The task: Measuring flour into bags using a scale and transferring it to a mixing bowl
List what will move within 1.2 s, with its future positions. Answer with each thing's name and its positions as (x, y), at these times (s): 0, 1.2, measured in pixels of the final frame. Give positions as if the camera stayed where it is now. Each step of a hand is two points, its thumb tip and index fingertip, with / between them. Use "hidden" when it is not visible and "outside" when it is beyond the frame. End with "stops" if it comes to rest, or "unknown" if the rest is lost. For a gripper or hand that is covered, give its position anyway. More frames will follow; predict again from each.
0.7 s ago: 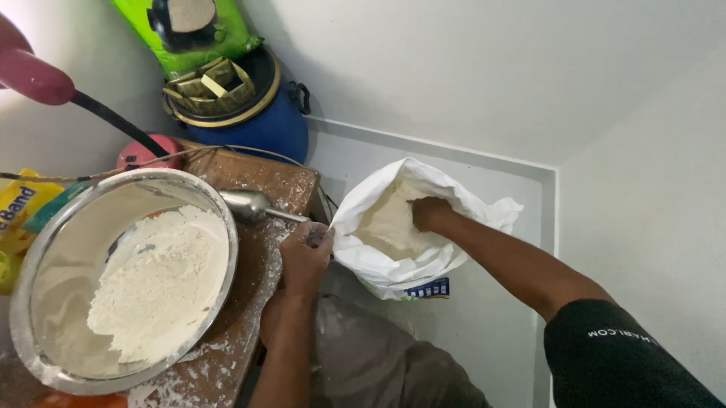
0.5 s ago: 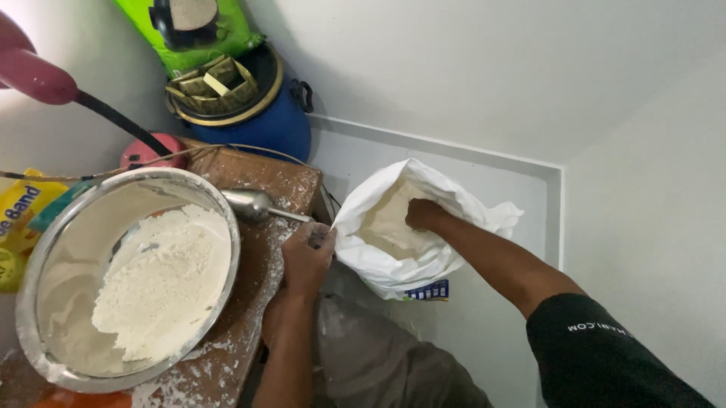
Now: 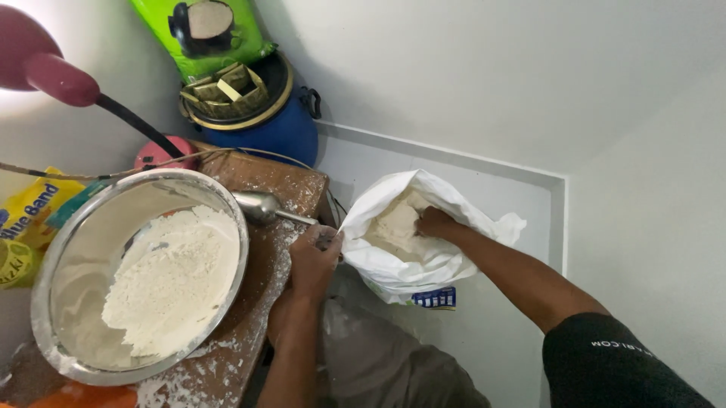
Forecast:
flour scoop: (402, 220) (412, 209)
right hand: (420, 234)/(421, 227) (445, 216)/(459, 228)

